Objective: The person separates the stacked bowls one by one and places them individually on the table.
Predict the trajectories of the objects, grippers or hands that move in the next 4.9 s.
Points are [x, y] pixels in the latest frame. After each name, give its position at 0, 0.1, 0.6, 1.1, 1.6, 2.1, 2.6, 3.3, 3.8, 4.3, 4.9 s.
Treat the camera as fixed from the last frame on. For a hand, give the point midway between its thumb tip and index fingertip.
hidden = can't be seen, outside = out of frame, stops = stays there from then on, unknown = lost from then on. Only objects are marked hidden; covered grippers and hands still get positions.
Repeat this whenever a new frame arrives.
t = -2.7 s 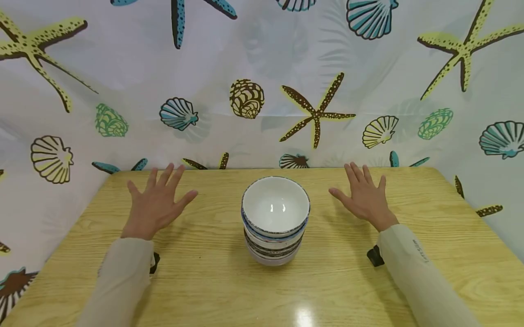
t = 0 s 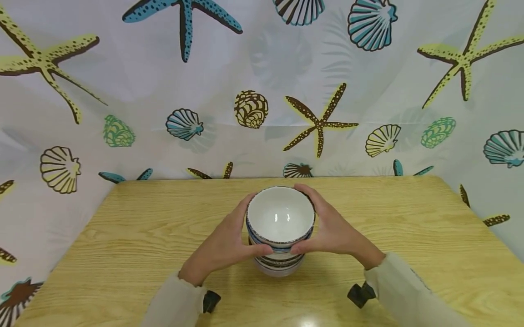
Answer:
white bowl with dark speckled rim: [280, 216] [280, 216] [281, 216] [280, 217] [281, 216] [282, 214] [289, 206] [306, 196] [335, 192] [351, 197] [362, 209]
right hand: [275, 209] [274, 209] [275, 207] [272, 209] [273, 207] [274, 206] [280, 199] [295, 192] [320, 188] [334, 194] [344, 205]

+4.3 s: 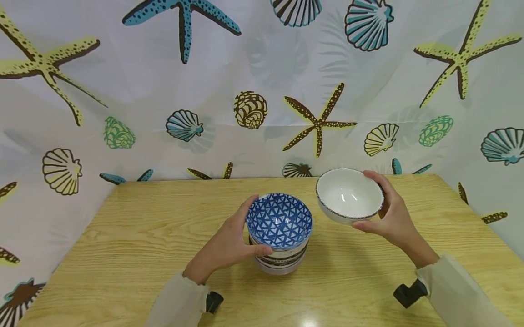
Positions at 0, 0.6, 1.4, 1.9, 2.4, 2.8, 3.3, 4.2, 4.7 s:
white bowl with dark speckled rim: [350, 195] [363, 206] [360, 221] [354, 229] [356, 236] [356, 237] [359, 239] [364, 241] [359, 246]
right hand: [333, 192] [343, 203] [343, 218] [339, 225] [339, 228] [339, 228] [342, 231] [348, 234] [349, 222]

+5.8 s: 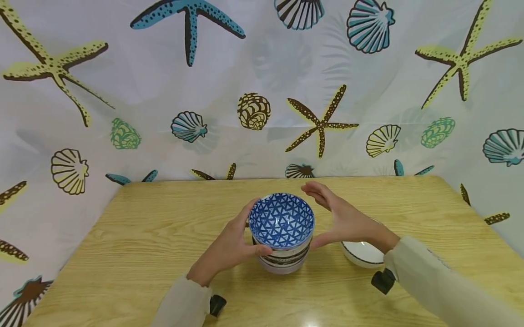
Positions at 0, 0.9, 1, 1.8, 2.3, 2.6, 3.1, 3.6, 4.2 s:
blue triangle-patterned bowl: [281, 221] [280, 220] [280, 220] [280, 220] [284, 212] [296, 204] [326, 194] [371, 194] [406, 204]
right hand: [288, 207] [272, 214] [271, 214] [270, 212] [275, 206] [284, 198] [312, 190] [351, 191] [383, 200]

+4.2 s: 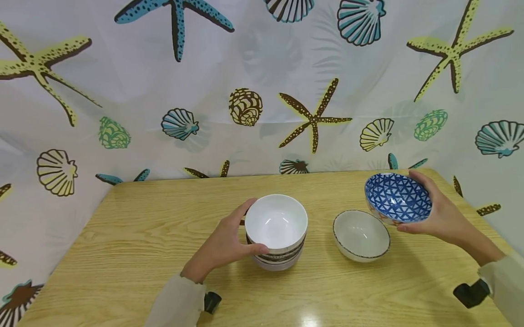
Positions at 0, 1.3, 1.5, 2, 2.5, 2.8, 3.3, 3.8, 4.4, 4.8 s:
blue triangle-patterned bowl: [398, 198] [418, 223] [416, 224] [419, 228] [419, 231] stops
right hand: [376, 195] [395, 219] [393, 222] [395, 224] [398, 223] [399, 216] [379, 197] [333, 188] [288, 197] [272, 208]

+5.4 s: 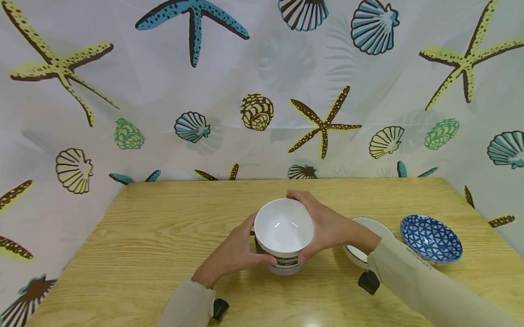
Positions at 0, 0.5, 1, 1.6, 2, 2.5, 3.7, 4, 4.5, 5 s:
plain white bowl: [283, 227] [283, 228] [284, 228] [284, 225] [290, 217] [305, 211] [359, 203] [378, 203] [412, 202] [441, 204]
right hand: [274, 217] [274, 218] [273, 218] [273, 216] [279, 208] [292, 203] [340, 195] [357, 196] [388, 196] [414, 197]

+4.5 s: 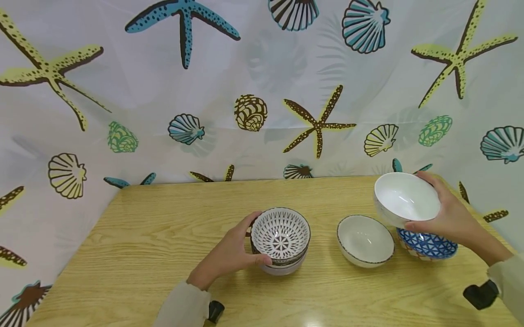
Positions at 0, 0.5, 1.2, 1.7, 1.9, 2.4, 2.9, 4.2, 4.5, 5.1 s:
plain white bowl: [406, 200] [435, 201] [464, 204] [477, 211] [479, 214] [479, 223] [474, 229] stops
right hand: [382, 195] [408, 195] [436, 198] [450, 203] [450, 206] [450, 213] [445, 219] [446, 212] [428, 201] [365, 192]

